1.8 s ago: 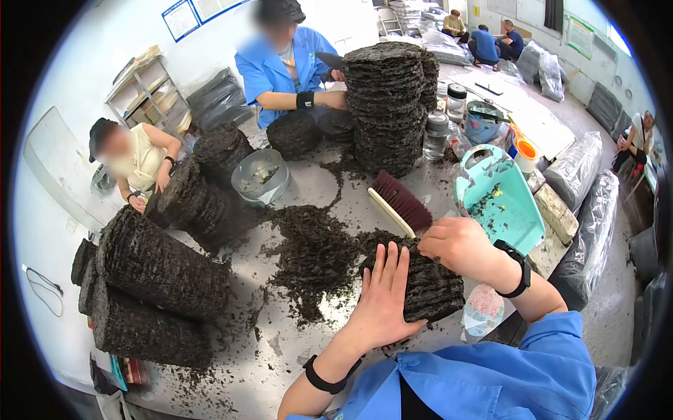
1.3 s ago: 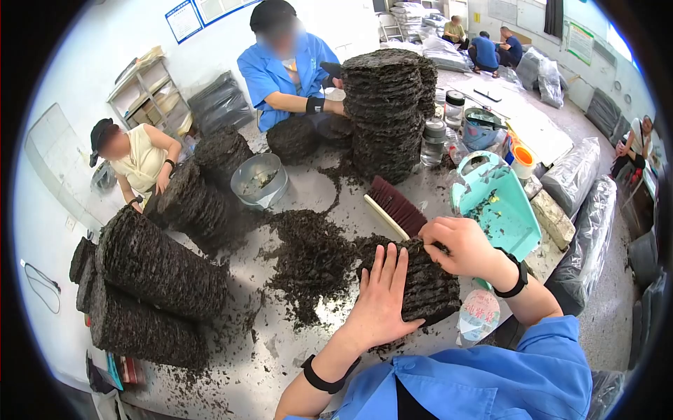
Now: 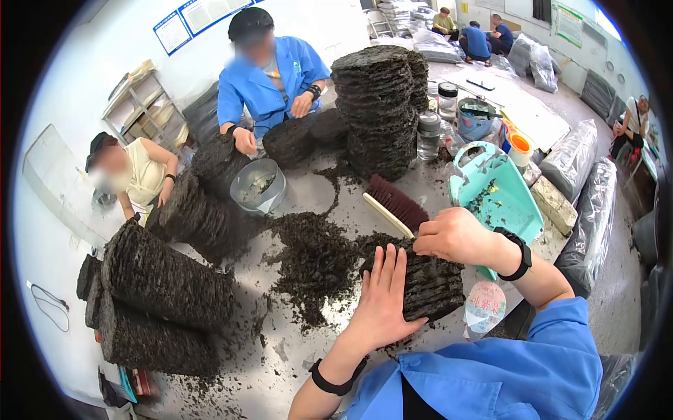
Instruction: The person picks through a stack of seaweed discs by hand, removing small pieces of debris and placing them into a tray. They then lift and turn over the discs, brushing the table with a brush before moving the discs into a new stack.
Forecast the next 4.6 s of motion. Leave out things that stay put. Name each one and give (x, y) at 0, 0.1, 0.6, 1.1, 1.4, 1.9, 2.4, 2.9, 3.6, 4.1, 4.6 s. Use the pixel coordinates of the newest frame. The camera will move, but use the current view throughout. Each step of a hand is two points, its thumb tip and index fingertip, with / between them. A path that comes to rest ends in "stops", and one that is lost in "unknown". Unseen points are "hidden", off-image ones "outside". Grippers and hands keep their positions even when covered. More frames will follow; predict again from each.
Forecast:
stack of dark seaweed discs: (423, 281) (422, 280) (423, 274) (433, 273) stops
left hand: (423, 318)/(398, 249) (423, 318)/(399, 248) (422, 314)/(402, 247) (427, 313)/(414, 253) stops
right hand: (427, 257)/(423, 248) (425, 253)/(423, 247) (493, 201)/(491, 194) (431, 242)/(431, 238) (429, 239)/(430, 233) (430, 235)/(432, 230) (426, 242)/(428, 236) (426, 243)/(427, 237) (424, 241)/(425, 236) (425, 241)/(427, 237) (428, 234)/(429, 230)

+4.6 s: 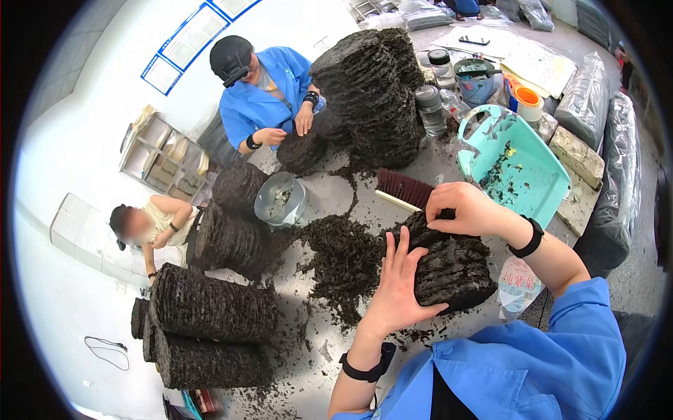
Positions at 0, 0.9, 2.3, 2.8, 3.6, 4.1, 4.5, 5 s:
stack of dark seaweed discs: (446, 265) (447, 264) (446, 263) (448, 260) (382, 268) (361, 273) (373, 286) (390, 295)
left hand: (443, 305)/(425, 248) (443, 305)/(430, 251) (441, 307)/(428, 253) (438, 310)/(427, 254) (338, 296)/(340, 282) (323, 322)/(336, 298) (337, 324)/(342, 307) (355, 336)/(353, 306)
right hand: (435, 226)/(435, 221) (440, 229)/(435, 224) (434, 230)/(436, 223) (520, 178)/(517, 157) (392, 235)/(399, 234) (413, 235)/(396, 246) (411, 252)/(408, 259) (432, 264)/(437, 276)

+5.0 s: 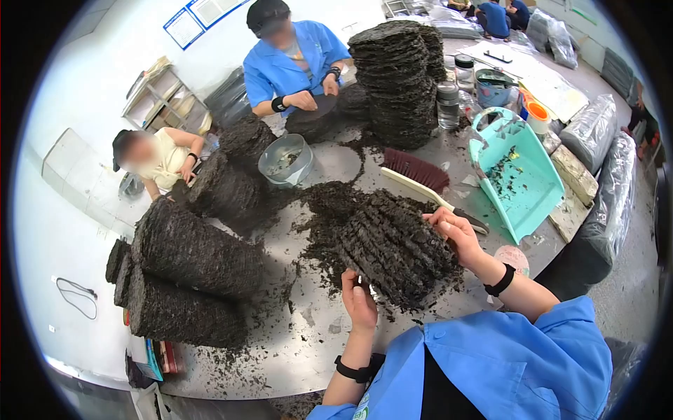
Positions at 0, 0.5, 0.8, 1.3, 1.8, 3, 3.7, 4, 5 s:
dark round seaweed disc: hidden (409, 238) (396, 242) (396, 242) (396, 242) (396, 242) (309, 231) (327, 241) (317, 295)
dark round seaweed disc: hidden hidden hidden hidden hidden hidden (406, 237) (406, 237) (332, 207)
left hand: (354, 289)/(354, 261) (367, 286)/(371, 277) (352, 298)/(335, 277) (414, 301)/(412, 278) (408, 300)/(407, 271) (403, 292)/(409, 266) (283, 275)/(284, 261) (293, 281)/(299, 267) (318, 255)/(310, 243)
right hand: (441, 224)/(442, 239) (418, 271)/(431, 266) (443, 233)/(445, 228) (396, 241)/(397, 235) (457, 206)/(460, 209) (515, 191)/(512, 189) (445, 237)/(441, 223) (453, 232)/(451, 212) (442, 228)/(438, 207)

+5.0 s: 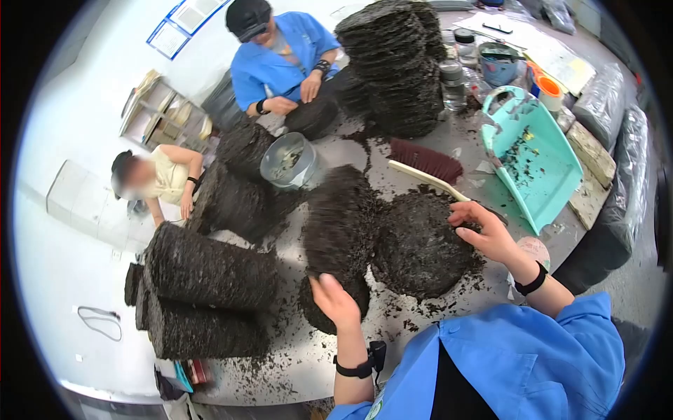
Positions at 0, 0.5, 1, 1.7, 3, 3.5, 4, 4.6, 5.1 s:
dark round seaweed disc: (336, 225) (320, 246) (319, 301) (319, 301) hidden hidden hidden hidden hidden
dark round seaweed disc: (423, 243) (423, 243) (423, 243) (318, 256) (329, 300) stops
dark round seaweed disc: hidden hidden hidden (395, 248) (403, 241) (398, 241) (409, 243) (407, 244) (400, 244)
left hand: (328, 272)/(319, 258) (299, 284)/(307, 269) (366, 298)/(348, 279) (289, 296)/(296, 284) (328, 265)/(338, 244) (368, 270)/(363, 256) (380, 277)/(372, 264) (376, 276)/(372, 263) (373, 276)/(365, 265)

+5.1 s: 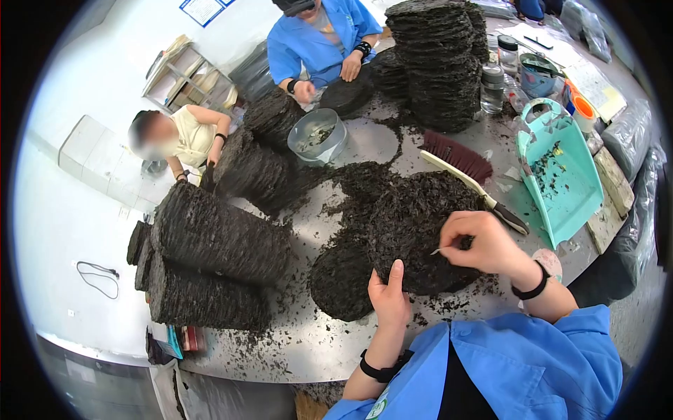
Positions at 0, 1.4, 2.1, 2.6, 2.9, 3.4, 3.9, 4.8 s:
dark round seaweed disc: (429, 233) (362, 272) hidden hidden hidden hidden hidden hidden
dark round seaweed disc: hidden (449, 232) (335, 264) (348, 274) stops
dark round seaweed disc: hidden hidden (446, 234) (446, 234) (438, 235) (432, 243) (433, 240) (432, 247)
left hand: (397, 262)/(390, 250) (450, 288)/(446, 255) (298, 298)/(304, 289) (298, 310)/(294, 302) (384, 266)/(377, 246) (406, 263)/(404, 245) (404, 260)/(398, 244) (411, 271)/(424, 252)
right hand: (446, 253)/(447, 248) (496, 222)/(486, 206) (490, 227)/(487, 202) (493, 219)/(489, 195) (481, 222)/(477, 194) (451, 245)/(451, 238) (466, 237)/(468, 232) (454, 249)/(456, 243)

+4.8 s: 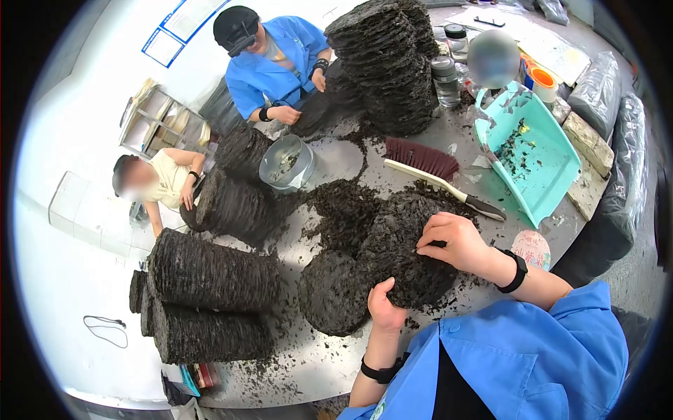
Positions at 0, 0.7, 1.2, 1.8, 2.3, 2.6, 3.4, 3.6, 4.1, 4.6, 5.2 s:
dark round seaweed disc: (408, 252) (408, 254) (347, 270) (335, 282) (335, 282) (335, 282) (335, 282) (335, 282) (335, 282) hidden hidden
dark round seaweed disc: hidden hidden (422, 238) (422, 238) (422, 238) (422, 238) (422, 238) (422, 238) (366, 224) (326, 264) (333, 274)
left hand: (387, 281)/(398, 260) (381, 280)/(392, 260) (321, 301)/(322, 279) outside/(319, 417) (357, 336)/(351, 304) (361, 302)/(348, 283) (439, 284)/(426, 249) (435, 283)/(430, 252) (360, 265)/(348, 245) (296, 301)/(296, 293) (434, 280)/(424, 250)
right hand: (423, 253)/(423, 247) (424, 247)/(424, 243) (534, 168)/(532, 146) (467, 231)/(467, 224) (425, 266)/(425, 261) (420, 266)/(420, 263) (512, 198)/(503, 181) (466, 226)/(456, 209) (463, 218)/(456, 204) (462, 227)/(454, 219) (468, 228)/(456, 211)

